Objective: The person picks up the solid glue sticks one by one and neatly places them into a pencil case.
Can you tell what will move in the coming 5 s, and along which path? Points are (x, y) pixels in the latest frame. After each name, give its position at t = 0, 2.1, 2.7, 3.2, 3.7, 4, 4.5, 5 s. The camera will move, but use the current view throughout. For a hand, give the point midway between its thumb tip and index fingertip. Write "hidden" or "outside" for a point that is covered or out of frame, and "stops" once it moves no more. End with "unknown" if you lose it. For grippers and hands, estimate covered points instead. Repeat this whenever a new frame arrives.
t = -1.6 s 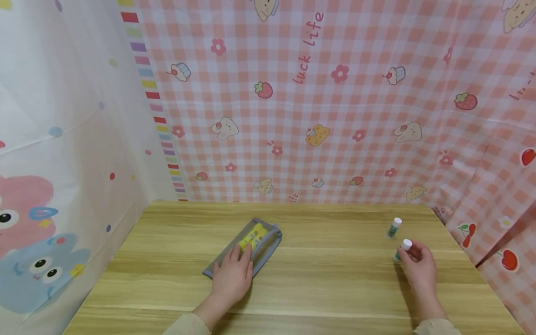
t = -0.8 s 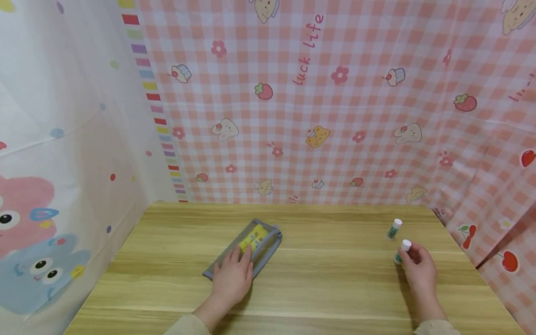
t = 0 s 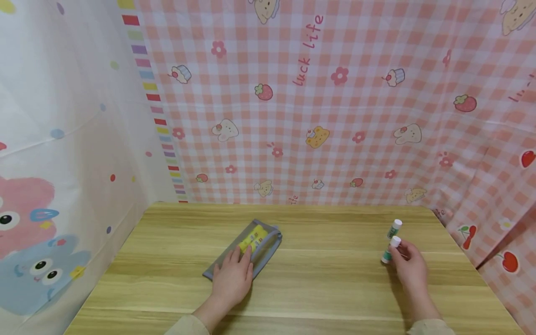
green glue stick with white cap: (390, 250) (311, 249) (295, 253) (284, 257) (275, 256) (273, 256) (268, 254) (261, 249)
right hand: (386, 240) (310, 239) (293, 241) (284, 245) (276, 245) (273, 245) stops

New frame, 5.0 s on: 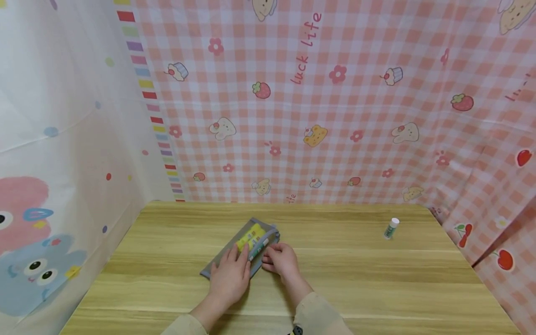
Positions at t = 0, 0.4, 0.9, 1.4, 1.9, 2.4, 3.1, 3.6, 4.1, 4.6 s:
right hand: (268, 244) (271, 245) (278, 246) (293, 243) (307, 240) (320, 238) (338, 234) (358, 232) (376, 232) (390, 227)

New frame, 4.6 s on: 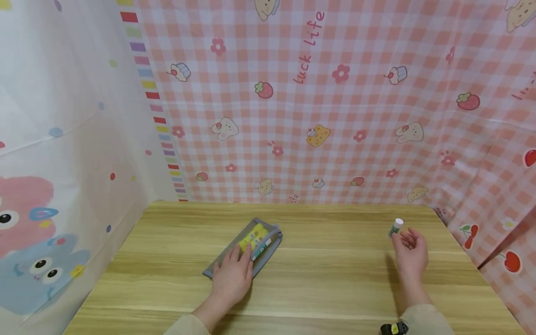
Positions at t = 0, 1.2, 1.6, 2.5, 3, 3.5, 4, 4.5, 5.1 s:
green glue stick with white cap: (395, 228) (395, 228) (395, 228) (387, 231) (376, 232) (366, 231) (347, 232) (323, 235) (300, 244)
right hand: (394, 228) (392, 221) (391, 223) (383, 224) (373, 224) (364, 224) (345, 224) (323, 228) (301, 235)

